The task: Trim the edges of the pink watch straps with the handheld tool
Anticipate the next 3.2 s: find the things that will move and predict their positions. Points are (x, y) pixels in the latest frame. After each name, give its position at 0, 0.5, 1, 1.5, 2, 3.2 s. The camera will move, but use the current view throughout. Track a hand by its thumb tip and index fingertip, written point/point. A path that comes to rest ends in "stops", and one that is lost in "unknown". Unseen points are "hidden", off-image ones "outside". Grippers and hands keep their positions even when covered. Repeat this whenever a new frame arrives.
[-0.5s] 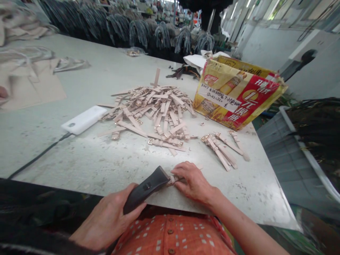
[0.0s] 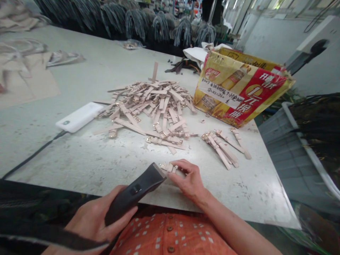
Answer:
black electric trimmer: (136, 193) (145, 188) (153, 185) (152, 187) (161, 184) (155, 182)
pink buckled strap: (171, 169) (175, 177) (176, 179) (176, 180) (184, 181) (177, 181)
left hand: (133, 205)/(131, 203) (138, 201)/(138, 200) (144, 197)/(143, 200) (144, 198)/(143, 200) (152, 196)/(151, 198) (148, 193)/(145, 194)
right hand: (167, 175)/(164, 169) (175, 181)/(173, 177) (177, 181)/(171, 180) (179, 184)/(172, 177) (179, 184)/(177, 182) (174, 181)/(177, 185)

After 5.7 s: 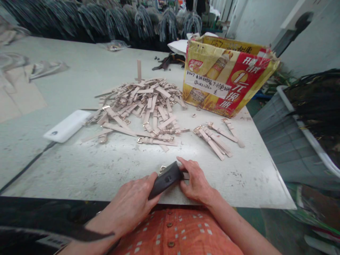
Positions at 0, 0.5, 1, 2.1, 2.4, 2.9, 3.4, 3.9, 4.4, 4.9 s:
black electric trimmer: (153, 176) (150, 178) (155, 170) (138, 182) (134, 182) (148, 184) (157, 180) (151, 179) (155, 181) (154, 179)
pink buckled strap: (185, 176) (180, 174) (184, 168) (210, 139) (216, 132) stops
pink buckled strap: hidden hidden hidden (171, 129) (168, 160) (177, 169) (178, 173) (176, 171) (175, 171) (179, 169)
right hand: (183, 183)/(174, 158) (178, 181)/(173, 161) (182, 171)/(177, 156) (177, 134)/(176, 134) (167, 165)/(171, 166) (180, 172)/(174, 168) (177, 176)/(175, 178) (176, 175)/(172, 173) (175, 173)/(175, 177) (180, 163)/(180, 168)

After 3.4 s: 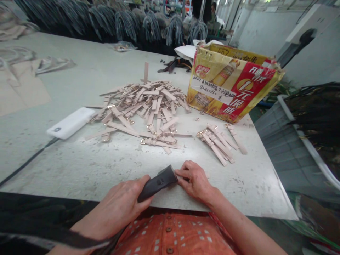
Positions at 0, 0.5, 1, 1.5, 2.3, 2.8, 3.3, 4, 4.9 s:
black electric trimmer: (158, 183) (151, 181) (155, 183) (155, 181) (156, 183) (157, 182) (157, 182) (167, 180) (165, 175)
pink buckled strap: (179, 176) (177, 174) (176, 175) (179, 173) (182, 175) (180, 176) (179, 175) (189, 178) (188, 177)
left hand: (149, 194)/(149, 195) (144, 193)/(142, 194) (146, 194)/(145, 194) (147, 192)/(145, 193) (147, 194)/(145, 195) (147, 194)/(147, 195) (148, 192)/(147, 194) (156, 190)/(156, 188) (155, 186)/(154, 186)
right hand: (177, 180)/(175, 182) (177, 178)/(173, 176) (176, 176)/(175, 180) (181, 167)/(181, 172) (178, 178)/(176, 176) (180, 179)/(176, 178) (183, 178)/(176, 176) (186, 183)/(178, 157) (185, 182)/(179, 156)

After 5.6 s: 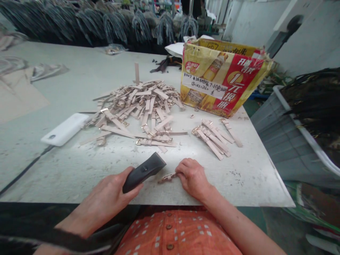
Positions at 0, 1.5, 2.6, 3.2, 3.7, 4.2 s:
black electric trimmer: (144, 172) (152, 186) (168, 175) (136, 181) (137, 183) (135, 186)
pink buckled strap: (169, 177) (180, 176) (187, 174) (213, 123) hidden hidden
pink buckled strap: hidden hidden hidden hidden (157, 132) (163, 159)
left hand: (141, 182)/(136, 183) (145, 197)/(143, 200) (159, 188)/(158, 188) (132, 191)/(131, 191) (131, 195)/(131, 195) (129, 198)/(131, 198)
right hand: (180, 172)/(176, 175) (181, 180)/(176, 173) (180, 179)/(173, 160) (211, 125)/(211, 121) (161, 132)/(154, 131) (160, 162)/(156, 162)

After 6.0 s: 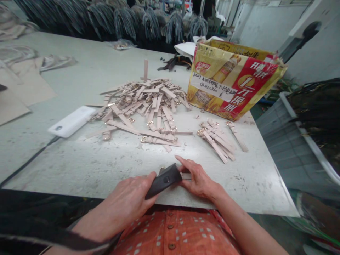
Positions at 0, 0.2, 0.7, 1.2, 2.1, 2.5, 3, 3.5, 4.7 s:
black electric trimmer: (164, 181) (165, 178) (159, 183) (146, 175) (154, 187) (145, 190) (149, 188) (155, 183) (152, 182)
pink buckled strap: (185, 176) (186, 176) (184, 175) (168, 174) (175, 180) (170, 181) (175, 179) (180, 180) (179, 176)
left hand: (153, 192)/(154, 192) (155, 189)/(154, 191) (150, 194)/(149, 194) (141, 186)/(137, 186) (145, 200)/(144, 201) (138, 202)/(136, 206) (143, 200)/(141, 204) (148, 195)/(146, 197) (146, 193)/(144, 195)
right hand: (180, 182)/(171, 158) (181, 181)/(172, 157) (179, 181)/(171, 161) (176, 174)/(173, 175) (173, 182)/(170, 183) (172, 179)/(172, 183) (172, 171)/(169, 172) (177, 181)/(174, 182) (182, 178)/(178, 175)

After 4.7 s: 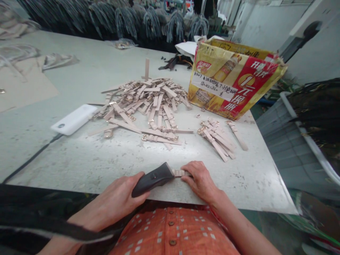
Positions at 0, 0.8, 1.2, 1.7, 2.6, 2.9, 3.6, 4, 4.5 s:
black electric trimmer: (153, 179) (152, 178) (148, 181) (145, 174) (133, 178) (137, 177) (142, 177) (150, 177) (151, 175)
pink buckled strap: (180, 173) (177, 173) (175, 173) (201, 142) (228, 131) stops
pink buckled strap: (160, 133) (160, 133) (160, 133) (160, 133) (173, 132) (182, 149) (171, 165) (173, 167) (172, 168)
left hand: (147, 190)/(146, 191) (146, 190)/(144, 190) (144, 192)/(143, 192) (142, 184)/(140, 183) (130, 189)/(128, 189) (135, 188)/(134, 186) (139, 188)/(137, 188) (143, 187)/(142, 187) (145, 186)/(142, 188)
right hand: (182, 176)/(179, 172) (173, 177)/(171, 174) (173, 178)/(171, 173) (197, 146)/(195, 140) (174, 141)/(175, 139) (178, 165)/(184, 157) (174, 168)/(171, 163) (172, 170)/(169, 170) (176, 169)/(169, 172)

